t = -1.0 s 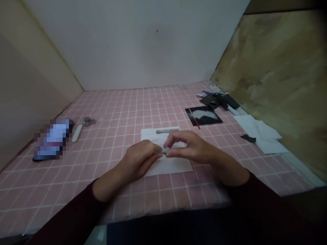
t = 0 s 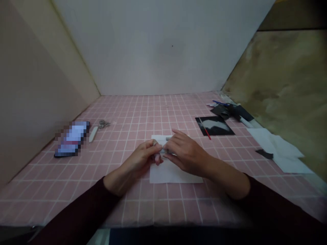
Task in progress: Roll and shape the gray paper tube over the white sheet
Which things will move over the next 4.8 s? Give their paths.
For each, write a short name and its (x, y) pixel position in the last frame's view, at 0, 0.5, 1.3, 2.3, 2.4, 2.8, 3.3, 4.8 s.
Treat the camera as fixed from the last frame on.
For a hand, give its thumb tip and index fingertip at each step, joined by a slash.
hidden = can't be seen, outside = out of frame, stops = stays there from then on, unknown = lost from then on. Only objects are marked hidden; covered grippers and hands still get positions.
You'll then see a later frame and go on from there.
gray rolled paper tube: (163, 151) (166, 151) (167, 153) (168, 153) (167, 152) (169, 154) (171, 146) (170, 145)
left hand: (164, 145)/(158, 151) (165, 146)/(159, 151) (167, 152)/(163, 156) (168, 157)/(167, 156) (168, 156)/(166, 156) (167, 157)/(166, 158) (165, 147)/(160, 150) (163, 149)/(161, 151)
right hand: (168, 153)/(169, 151) (168, 154)/(166, 151) (171, 154)/(170, 155) (169, 157)/(170, 160) (168, 156)/(169, 158) (172, 157)/(172, 158) (174, 152)/(176, 149) (175, 151)/(174, 150)

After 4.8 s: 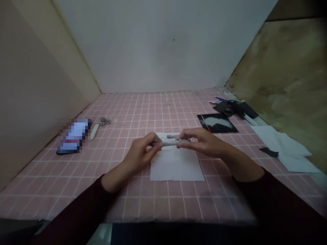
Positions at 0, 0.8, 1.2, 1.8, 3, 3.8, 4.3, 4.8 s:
gray rolled paper tube: (171, 143) (170, 151) (168, 149) (167, 143) (173, 148) (168, 143) (169, 147) (173, 145)
left hand: (163, 147)/(161, 148) (167, 153)/(166, 154) (166, 146)/(160, 148) (163, 143)/(156, 146) (167, 152)/(166, 152) (163, 142)/(157, 147) (165, 150)/(163, 149) (161, 147)/(162, 145)

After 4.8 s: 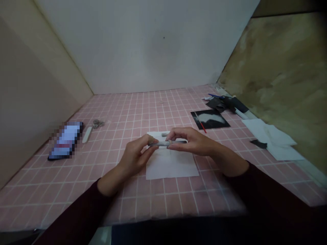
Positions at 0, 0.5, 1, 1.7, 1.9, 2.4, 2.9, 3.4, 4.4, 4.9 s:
gray rolled paper tube: (166, 143) (163, 137) (163, 142) (162, 138) (161, 146) (164, 138) (163, 142) (161, 136) (165, 138) (165, 144)
left hand: (155, 145)/(155, 144) (154, 144)/(151, 144) (155, 141)/(150, 144) (155, 145)/(154, 144) (157, 149)/(159, 147) (153, 145)/(155, 143) (153, 139)/(149, 142) (153, 139)/(149, 140) (153, 144)/(156, 144) (156, 147)/(154, 146)
right hand: (171, 146)/(170, 142) (172, 143)/(171, 137) (170, 145)/(168, 142) (172, 142)/(173, 142) (170, 146)/(170, 146) (173, 140)/(174, 136) (172, 143)/(171, 139) (173, 138)/(173, 135) (176, 135)/(176, 140) (171, 144)/(169, 142)

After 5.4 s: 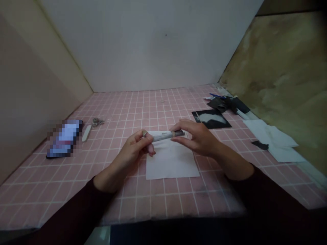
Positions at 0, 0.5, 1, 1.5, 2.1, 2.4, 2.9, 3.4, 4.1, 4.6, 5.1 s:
gray rolled paper tube: (163, 136) (163, 148) (167, 145) (166, 143) (167, 141) (166, 142) (166, 144) (165, 144) (167, 147) (165, 140) (168, 144)
left hand: (156, 137)/(151, 142) (163, 149)/(161, 150) (162, 150)/(160, 149) (160, 149)/(161, 147) (161, 143)/(156, 144) (160, 144)/(157, 144) (162, 146)/(159, 146) (161, 144)/(157, 145) (160, 149)/(159, 149) (156, 146)/(157, 145) (155, 147)/(156, 146)
right hand: (169, 142)/(169, 137) (168, 150)/(167, 149) (167, 151)/(165, 147) (172, 148)/(172, 148) (172, 146)/(168, 138) (174, 147)/(172, 151) (169, 148)/(168, 145) (169, 148)/(167, 143) (170, 150)/(167, 146) (174, 146)/(173, 143) (176, 147)/(173, 142)

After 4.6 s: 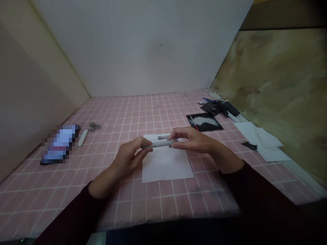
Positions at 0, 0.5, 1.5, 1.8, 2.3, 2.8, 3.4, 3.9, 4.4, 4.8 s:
gray rolled paper tube: (160, 144) (163, 147) (159, 148) (159, 146) (158, 139) (159, 150) (159, 145) (161, 145) (160, 142) (159, 146)
left hand: (151, 149)/(152, 148) (151, 150)/(151, 149) (153, 144)/(148, 148) (153, 144)/(149, 147) (151, 141)/(146, 144) (155, 149)/(153, 151) (153, 151)/(153, 150) (152, 150)/(151, 149) (152, 143)/(146, 145) (152, 143)/(148, 146)
right hand: (169, 149)/(168, 146) (170, 150)/(167, 145) (165, 150)/(163, 147) (164, 151)/(162, 145) (165, 145)/(166, 142) (165, 151)/(163, 148) (170, 148)/(169, 145) (170, 149)/(168, 144) (169, 146)/(168, 141) (166, 148)/(165, 144)

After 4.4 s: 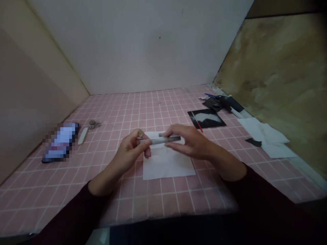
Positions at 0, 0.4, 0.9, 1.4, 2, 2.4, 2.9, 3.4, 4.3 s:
gray rolled paper tube: (159, 140) (159, 143) (159, 138) (158, 151) (158, 139) (154, 138) (154, 136) (152, 134) (158, 139)
left hand: (151, 140)/(145, 143) (151, 141)/(147, 143) (152, 140)/(148, 143) (157, 152)/(157, 152) (149, 147)/(149, 145) (144, 143)/(142, 141) (146, 140)/(142, 141) (144, 136)/(141, 138) (151, 140)/(147, 143)
right hand: (169, 143)/(168, 138) (166, 145)/(165, 141) (165, 144)/(166, 139) (164, 150)/(163, 148) (172, 140)/(170, 139) (175, 135)/(174, 136) (173, 135)/(166, 132) (170, 139)/(168, 132) (162, 145)/(162, 142)

